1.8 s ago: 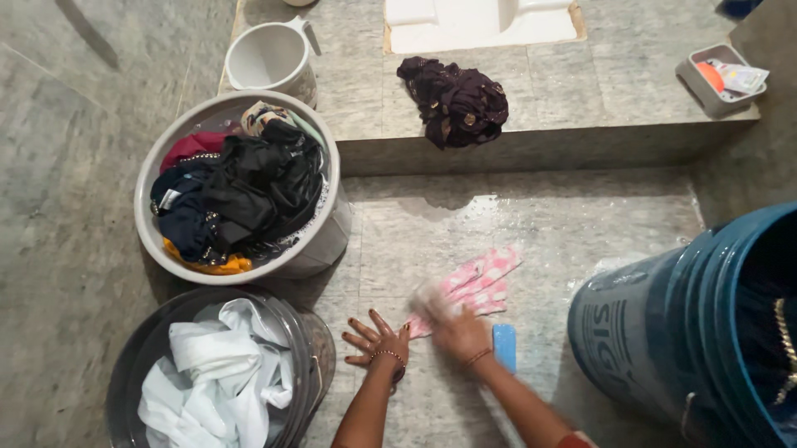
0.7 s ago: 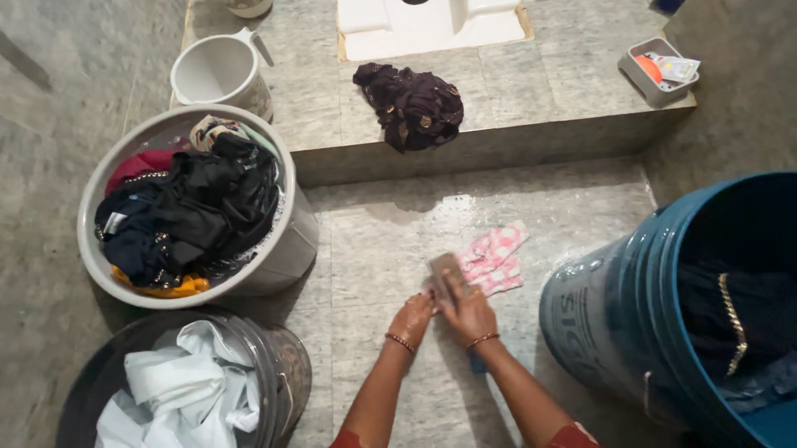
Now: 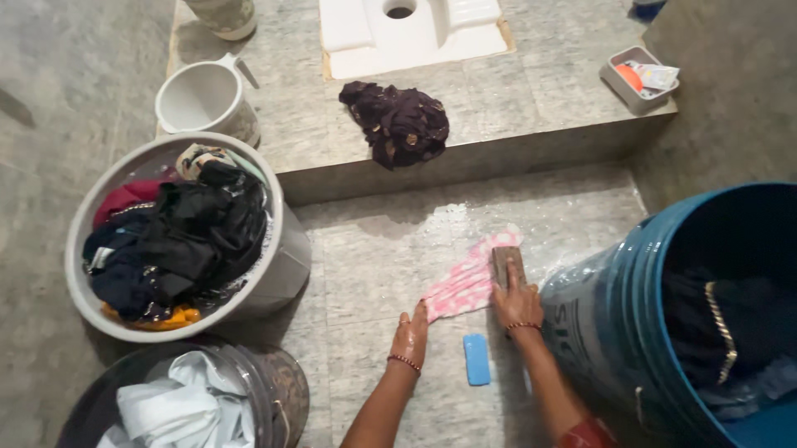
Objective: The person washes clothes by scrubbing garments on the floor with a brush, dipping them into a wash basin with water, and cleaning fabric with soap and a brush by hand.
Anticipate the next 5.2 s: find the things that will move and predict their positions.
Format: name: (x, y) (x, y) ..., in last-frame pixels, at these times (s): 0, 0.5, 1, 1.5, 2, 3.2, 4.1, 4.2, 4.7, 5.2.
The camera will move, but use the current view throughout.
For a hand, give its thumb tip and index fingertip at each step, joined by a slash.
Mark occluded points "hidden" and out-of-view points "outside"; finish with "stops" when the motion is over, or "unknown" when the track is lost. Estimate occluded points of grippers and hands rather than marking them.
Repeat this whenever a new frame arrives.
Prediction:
pink polka-dot garment: (471, 281) (462, 279) (486, 267) (482, 272) (483, 270) (464, 275) (465, 272) (484, 266) (486, 264) (484, 259)
wooden scrub brush: (508, 269) (494, 258) (460, 279) (429, 300) (431, 300) (484, 261) (496, 249) (441, 281) (432, 296) (516, 260)
left hand: (414, 323)/(423, 300) (425, 340)/(422, 301) (428, 338)/(422, 299) (430, 339)/(424, 300) (428, 337)/(423, 300) (430, 337)/(422, 297) (429, 336)/(422, 296) (425, 338)/(422, 299) (429, 335)/(426, 297) (453, 276)/(454, 275)
right hand: (485, 292)/(488, 258) (476, 279)/(492, 254) (454, 287)/(463, 256) (434, 317)/(435, 284) (441, 316)/(442, 284) (469, 278)/(485, 249) (473, 269)/(490, 239) (444, 289)/(453, 256) (437, 317)/(436, 283) (512, 261)/(531, 244)

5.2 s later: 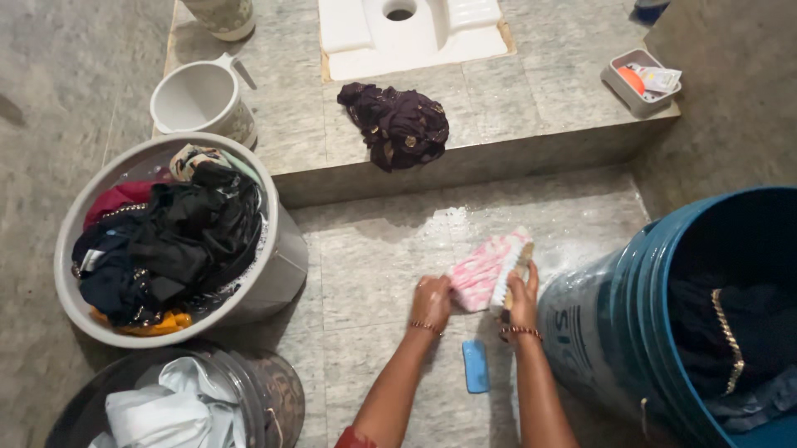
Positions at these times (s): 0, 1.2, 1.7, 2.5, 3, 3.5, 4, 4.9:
pink polka-dot garment: (481, 271) (451, 285) (454, 290) (438, 300) (440, 298) (443, 297) (445, 294) (440, 299)
wooden scrub brush: (513, 273) (418, 302) (397, 317) (488, 278) (491, 284) (500, 281) (504, 275) (471, 287)
left hand: (449, 289)/(451, 287) (384, 344)/(373, 348) (388, 343)/(374, 345) stops
right hand: (509, 273)/(529, 256) (417, 316)/(417, 285) (403, 331)/(409, 293) (463, 301)/(477, 266) (466, 300)/(489, 269) (472, 298)/(488, 270) (476, 296)/(496, 266) (455, 311)/(464, 273)

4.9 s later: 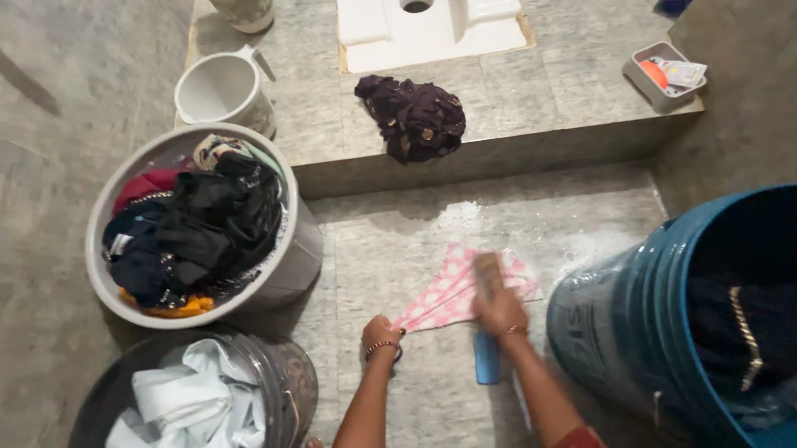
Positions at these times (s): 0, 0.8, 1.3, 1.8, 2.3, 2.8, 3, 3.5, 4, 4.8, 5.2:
pink polka-dot garment: (456, 290) (477, 278) (553, 204) (453, 306) (454, 302) (479, 280) (457, 298) (466, 300) (471, 292) (463, 298) (447, 298)
wooden scrub brush: (488, 277) (537, 250) (601, 229) (479, 274) (482, 258) (448, 286) (475, 267) (495, 273) (533, 265) hidden hidden
left hand: (404, 331)/(390, 331) (455, 286)/(446, 278) (536, 235)/(544, 220) (434, 335)/(418, 321) (429, 327)/(408, 318) (428, 324)/(406, 316) (427, 324)/(404, 315) (436, 327)/(410, 317) (435, 327)/(409, 319) (443, 339)/(406, 290) (451, 335)/(410, 285)
right hand: (472, 301)/(481, 264) (528, 261)/(545, 238) (567, 255)/(605, 221) (461, 295)/(479, 261) (463, 288)/(475, 255) (444, 310)/(454, 271) (466, 301)/(474, 261) (482, 303)/(489, 266) (503, 289)/(530, 258) (505, 293)/(508, 293) (467, 271)/(476, 255)

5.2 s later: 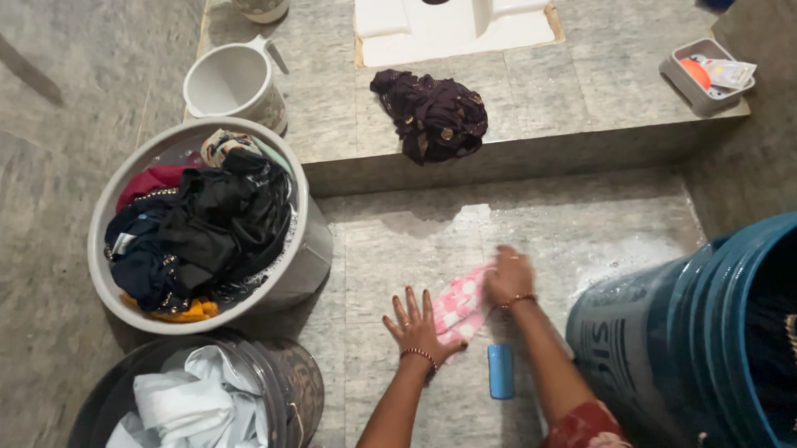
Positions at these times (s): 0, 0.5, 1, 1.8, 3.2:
pink polka-dot garment: (461, 305) (447, 321) (465, 286) (467, 294) (434, 316)
left hand: (464, 346)/(422, 290) (455, 328)/(429, 290) (448, 285)/(452, 275) (437, 268)/(452, 271) (409, 287)/(426, 305)
right hand: (483, 276)/(492, 260) (447, 306)/(451, 292) (481, 282)/(479, 277) (521, 237)/(530, 220) (436, 289)/(427, 304)

